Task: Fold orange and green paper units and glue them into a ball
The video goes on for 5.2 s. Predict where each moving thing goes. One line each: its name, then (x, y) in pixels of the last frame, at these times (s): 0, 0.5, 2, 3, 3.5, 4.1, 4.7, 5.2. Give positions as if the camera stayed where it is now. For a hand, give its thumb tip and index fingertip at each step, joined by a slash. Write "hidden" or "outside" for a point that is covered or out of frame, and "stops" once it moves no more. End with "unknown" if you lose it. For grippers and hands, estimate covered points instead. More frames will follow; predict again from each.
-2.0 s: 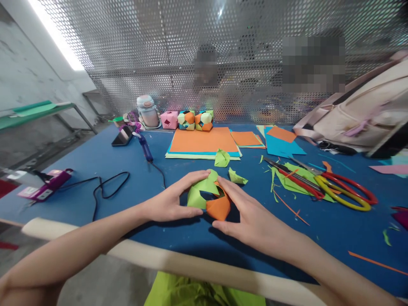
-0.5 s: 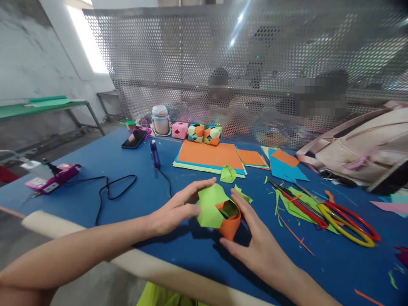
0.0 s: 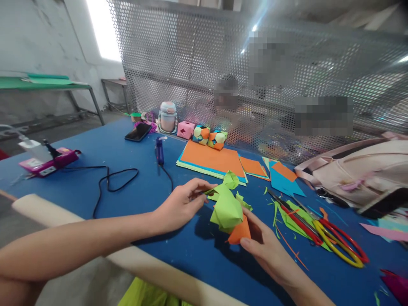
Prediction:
partly assembled orange and green paper ball: (232, 218) (230, 218) (216, 208) (215, 204) (217, 204) (216, 205) (215, 205) (212, 201)
folded green paper unit: (227, 210) (226, 210) (212, 195) (212, 189) (212, 191) (213, 191) (214, 190) (211, 184)
right hand: (242, 236)/(230, 203) (242, 238)/(230, 205) (227, 224)/(227, 197) (219, 223)/(224, 198) (216, 226)/(224, 198) (217, 227)/(225, 195) (211, 228)/(229, 192) (207, 219)/(227, 184)

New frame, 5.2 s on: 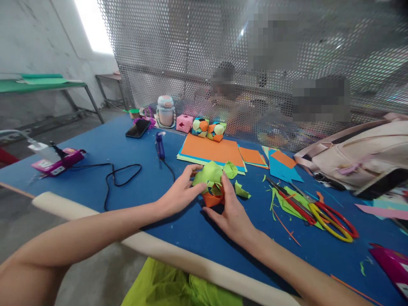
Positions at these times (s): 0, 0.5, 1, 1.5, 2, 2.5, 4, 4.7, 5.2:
partly assembled orange and green paper ball: (211, 190) (212, 197) (206, 197) (204, 198) (205, 200) (206, 203) stops
folded green paper unit: (210, 174) (209, 182) (201, 183) (202, 186) (203, 188) (204, 192) (203, 190) (211, 178) (212, 179)
left hand: (207, 184)/(206, 169) (201, 200)/(204, 182) (194, 206)/(198, 186) (199, 206)/(200, 187) (197, 208)/(199, 191) (198, 211)/(201, 188) stops
right hand: (207, 206)/(224, 174) (214, 214)/(219, 178) (207, 217)/(212, 179) (208, 214)/(210, 180) (211, 220)/(214, 181) (209, 225)/(212, 188) (201, 181)/(203, 182) (213, 174)/(210, 169) (215, 181)/(214, 172)

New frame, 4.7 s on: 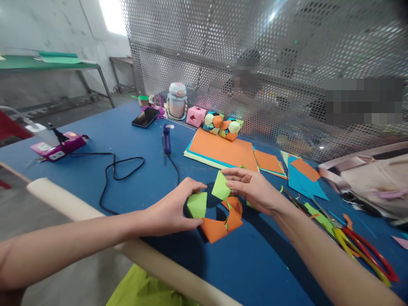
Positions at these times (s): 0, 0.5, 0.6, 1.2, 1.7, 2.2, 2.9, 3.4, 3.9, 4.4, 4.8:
folded green paper unit: (221, 186) (223, 187) (223, 187) (227, 195) (228, 186) (227, 191) (220, 186) (216, 181) (214, 180) (220, 176) (223, 196)
right hand: (225, 182)/(221, 174) (227, 190)/(226, 178) (227, 190)/(225, 178) (233, 176)/(223, 172) (235, 190)/(230, 191) (227, 180)/(221, 177) (221, 176)/(222, 174) (229, 167)/(226, 166) (213, 188)/(211, 173) (223, 183)/(217, 170) (228, 202)/(217, 188)

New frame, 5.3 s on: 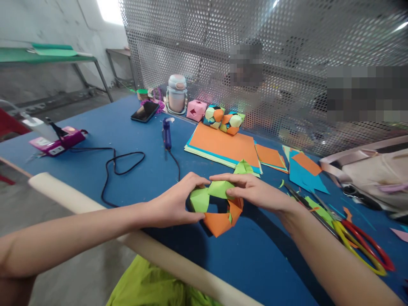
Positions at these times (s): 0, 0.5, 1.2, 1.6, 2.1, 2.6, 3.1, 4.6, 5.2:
folded green paper unit: (221, 189) (221, 190) (227, 182) (220, 182) (222, 168) (211, 176) (211, 176) (215, 189) (220, 180)
folded green paper unit: hidden hidden hidden hidden hidden (230, 180) hidden (228, 171) (228, 171)
right hand: (224, 192)/(209, 179) (220, 186)/(207, 178) (229, 175)/(222, 170) (228, 183)/(223, 172) (219, 181)/(222, 179) (229, 177)/(223, 174) (219, 185)/(201, 167) (222, 182)/(216, 178) (225, 174)/(220, 169)

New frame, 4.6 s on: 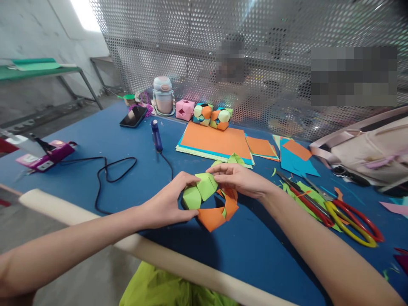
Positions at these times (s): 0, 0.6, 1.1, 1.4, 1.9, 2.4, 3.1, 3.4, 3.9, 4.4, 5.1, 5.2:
partly assembled orange and green paper ball: (210, 208) (210, 208) (211, 208) (211, 208) (211, 209) (211, 207) (210, 207) (207, 207) (208, 206) (206, 207) (206, 194) (206, 192)
folded green paper unit: (207, 185) (211, 176) (214, 181) (211, 182) (209, 178) (218, 166) (245, 185) (252, 191) (252, 193) (261, 205) stops
left hand: (196, 211)/(202, 185) (196, 210)/(202, 185) (197, 210)/(202, 185) (197, 210)/(203, 186) (197, 210)/(203, 185) (197, 211)/(202, 184) (196, 207)/(199, 183) (197, 206)/(201, 184) (188, 219)/(203, 184) (187, 213)/(210, 192) (195, 203)/(202, 172) (197, 201)/(201, 169)
right hand: (212, 178)/(207, 175) (215, 170)/(210, 166) (208, 171)/(199, 165) (205, 173)/(197, 166) (218, 174)/(209, 162) (227, 174)/(220, 158) (262, 208)/(260, 201) (269, 212)/(270, 207) (256, 217)/(245, 206) (208, 227)/(200, 204) (215, 212)/(215, 183) (214, 211)/(215, 182)

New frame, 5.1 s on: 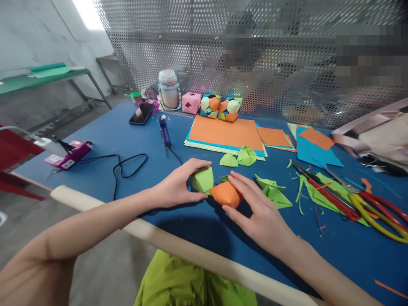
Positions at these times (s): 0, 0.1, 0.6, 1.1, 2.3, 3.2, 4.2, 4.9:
left hand: (207, 196)/(213, 166) (208, 195)/(211, 163) (212, 195)/(210, 165) (218, 206)/(215, 167) (202, 200)/(212, 164) (196, 199)/(221, 167) (201, 205)/(223, 170) (198, 202)/(223, 179)
right hand: (227, 205)/(226, 176) (226, 204)/(227, 175) (223, 201)/(225, 172) (221, 198)/(222, 171) (228, 192)/(227, 179) (224, 196)/(222, 180) (229, 194)/(226, 181) (227, 197)/(221, 185)

